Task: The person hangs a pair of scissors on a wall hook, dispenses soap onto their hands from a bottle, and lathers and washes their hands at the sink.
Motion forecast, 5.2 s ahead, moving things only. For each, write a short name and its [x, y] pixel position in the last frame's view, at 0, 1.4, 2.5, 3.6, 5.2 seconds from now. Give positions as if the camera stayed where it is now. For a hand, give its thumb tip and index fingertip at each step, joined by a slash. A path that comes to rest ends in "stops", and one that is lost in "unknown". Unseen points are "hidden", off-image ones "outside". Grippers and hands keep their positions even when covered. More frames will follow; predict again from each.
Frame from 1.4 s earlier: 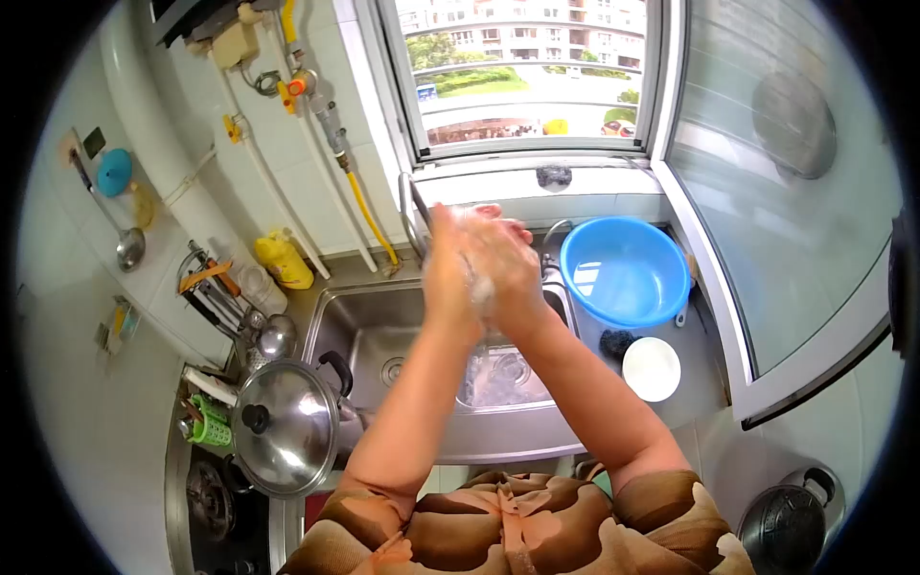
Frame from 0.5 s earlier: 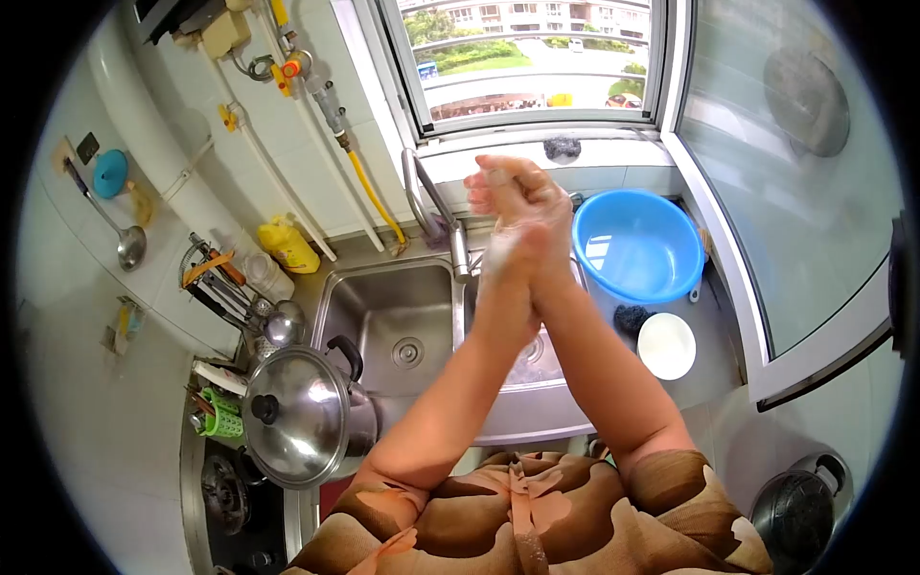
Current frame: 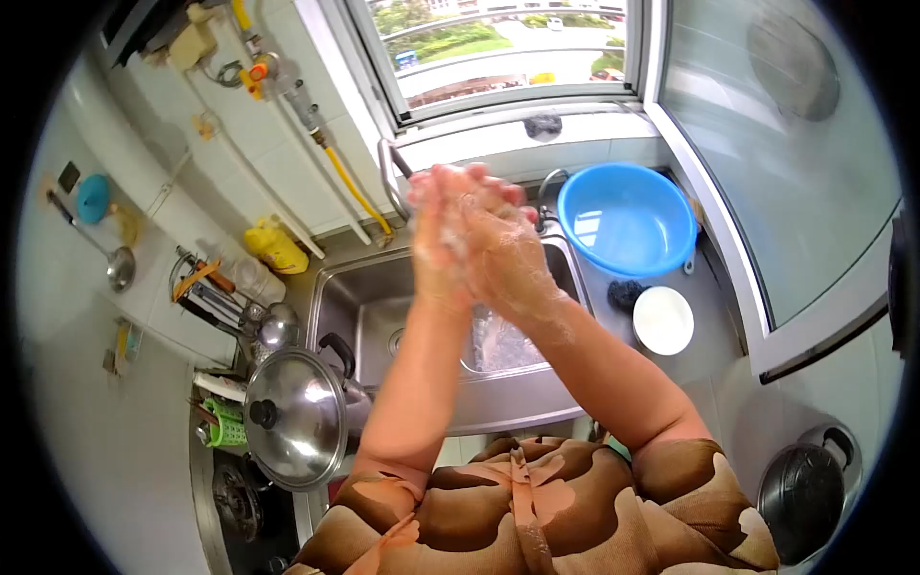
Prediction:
left hand: [441, 174]/[481, 189] [537, 213]/[516, 173] [579, 245]/[530, 190] [538, 232]/[552, 202] [454, 211]/[466, 235]
right hand: [464, 196]/[447, 177] [565, 184]/[531, 196] [514, 225]/[512, 193] [536, 190]/[536, 175] [463, 268]/[460, 254]

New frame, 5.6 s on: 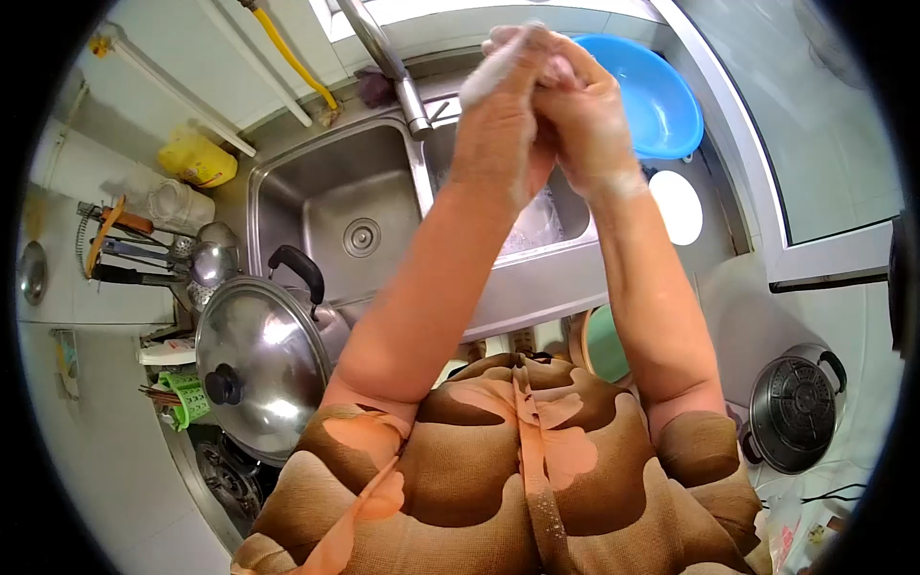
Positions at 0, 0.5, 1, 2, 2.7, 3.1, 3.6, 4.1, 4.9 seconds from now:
left hand: [537, 45]/[560, 45] [598, 69]/[602, 67] [618, 71]/[632, 84] [610, 54]/[612, 44] [619, 37]/[626, 33] [637, 76]/[635, 75] [645, 86]/[621, 76] [647, 88]/[647, 87] [628, 72]/[620, 65]
right hand: [531, 66]/[516, 47] [558, 78]/[539, 55] [623, 92]/[616, 68] [644, 34]/[592, 12] [653, 58]/[607, 27] [679, 88]/[639, 55] [671, 130]/[636, 103] [645, 128]/[634, 91] [630, 105]/[608, 67]

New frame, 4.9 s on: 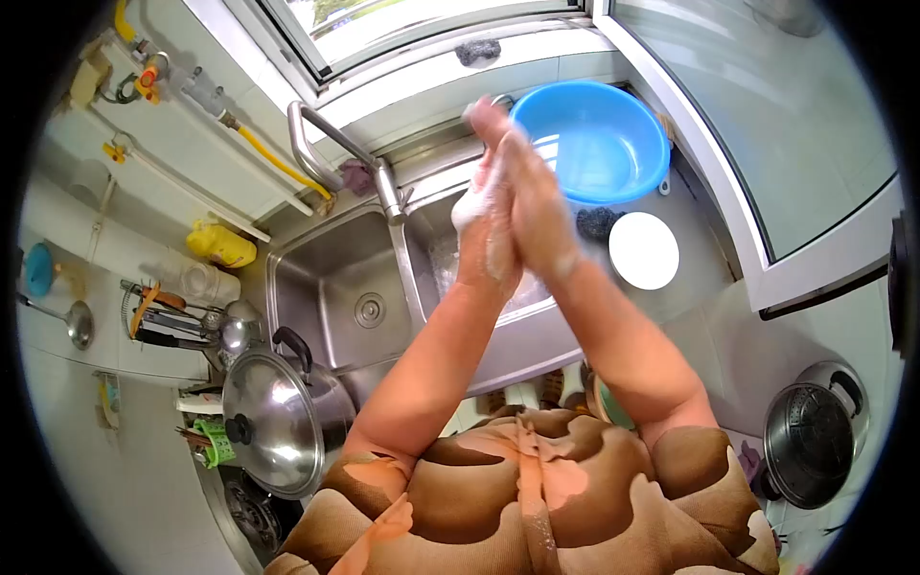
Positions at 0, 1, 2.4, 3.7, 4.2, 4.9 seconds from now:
left hand: [484, 153]/[497, 140] [499, 172]/[523, 153] [414, 152]/[447, 177] [450, 150]/[477, 158] [467, 166]/[491, 142] [469, 159]/[479, 152]
right hand: [473, 194]/[463, 156] [490, 143]/[478, 114] [439, 199]/[417, 174] [452, 175]/[436, 154] [434, 117]/[424, 100] [423, 169]/[418, 148]

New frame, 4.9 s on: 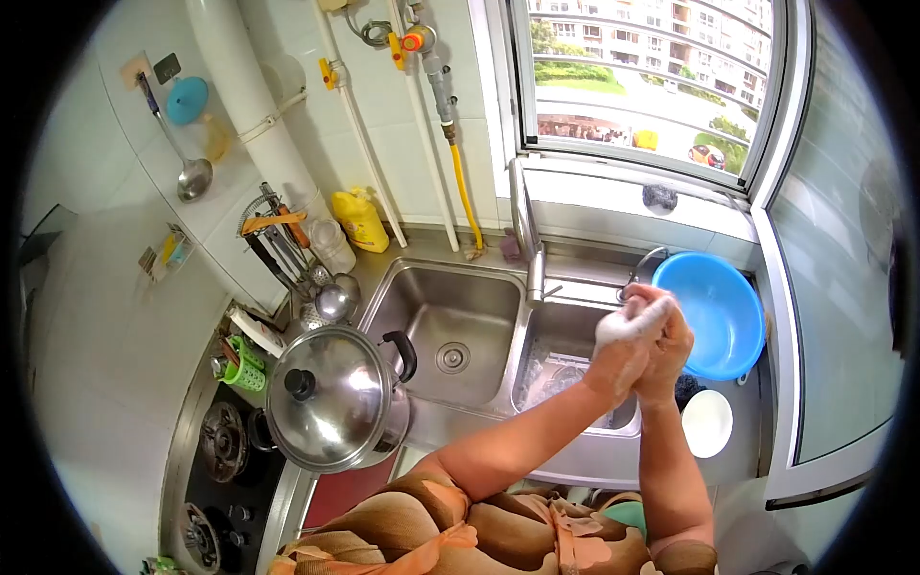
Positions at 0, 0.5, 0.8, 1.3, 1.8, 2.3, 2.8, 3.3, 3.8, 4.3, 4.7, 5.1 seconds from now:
left hand: [665, 310]/[667, 305] [659, 303]/[669, 298] [609, 266]/[616, 295] [679, 355]/[683, 355] [652, 367]/[657, 369] [657, 369]/[660, 372] [667, 381]/[668, 384] [668, 385]/[669, 388] [683, 391]/[681, 396] [707, 415]/[705, 412] [702, 431]/[697, 427] [711, 435]/[706, 438]
right hand: [640, 302]/[644, 286] [643, 283]/[637, 263] [613, 332]/[609, 317] [693, 322]/[683, 319] [700, 413]/[700, 418] [690, 408]/[686, 417] [694, 428]/[694, 426] [695, 409]/[689, 411] [701, 398]/[694, 406] [717, 411]/[713, 404] [731, 411]/[727, 400] [734, 408]/[727, 397]

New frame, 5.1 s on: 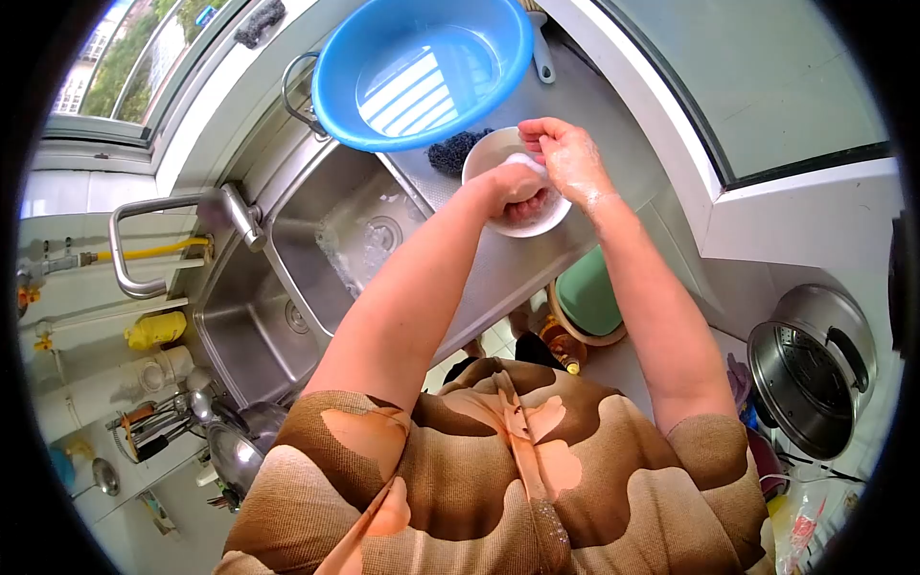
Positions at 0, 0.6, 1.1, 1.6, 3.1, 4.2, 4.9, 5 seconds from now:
small white bowl: [517, 181] [516, 181] [515, 193] [516, 195] [496, 187] [497, 186] [490, 189] [490, 189]
left hand: [551, 186]/[545, 198] [528, 188]/[523, 181] [548, 212]/[541, 218] [543, 189]/[538, 185] [522, 188]/[515, 181] [485, 172]/[483, 159] [511, 182]/[505, 178] [514, 187]/[508, 185]
right hand: [545, 137]/[524, 129] [543, 136]/[522, 130] [523, 153]/[515, 160] [541, 144]/[530, 138] [521, 156]/[507, 143] [485, 162]/[479, 173] [505, 163]/[503, 159] [507, 167]/[504, 161]

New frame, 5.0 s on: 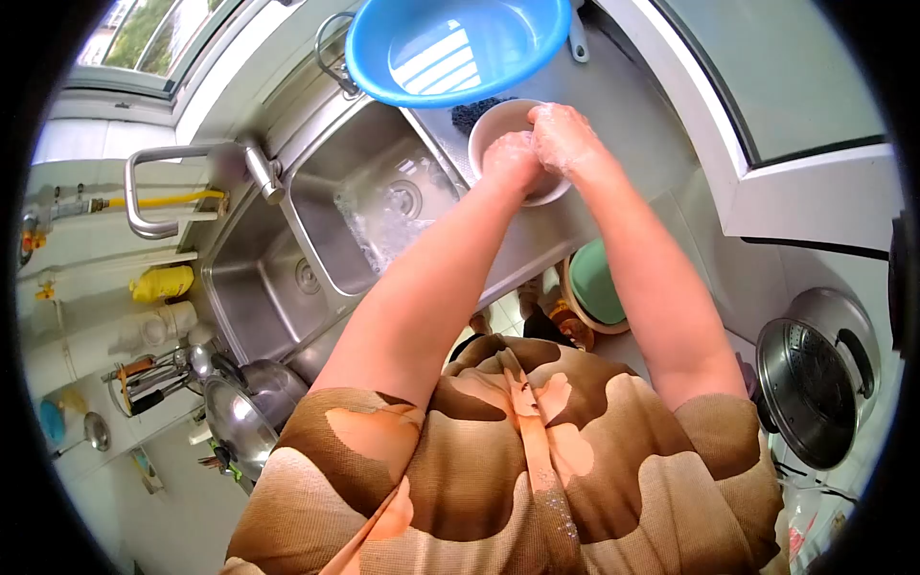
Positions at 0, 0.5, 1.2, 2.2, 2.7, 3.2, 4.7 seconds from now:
small white bowl: [520, 152] [516, 160] [515, 164] [534, 152] [534, 152] [527, 153] [540, 151]
left hand: [544, 155]/[537, 154] [534, 168]/[531, 165] [495, 111]/[516, 123] [489, 131]/[501, 130] [507, 119]/[510, 121] [540, 144]/[538, 146] [522, 119]/[520, 118]
right hand: [539, 133]/[537, 127] [537, 136]/[523, 119] [512, 128]/[503, 128] [508, 165]/[510, 167] [528, 157]/[529, 153] [549, 137]/[536, 127] [512, 146]/[516, 147]

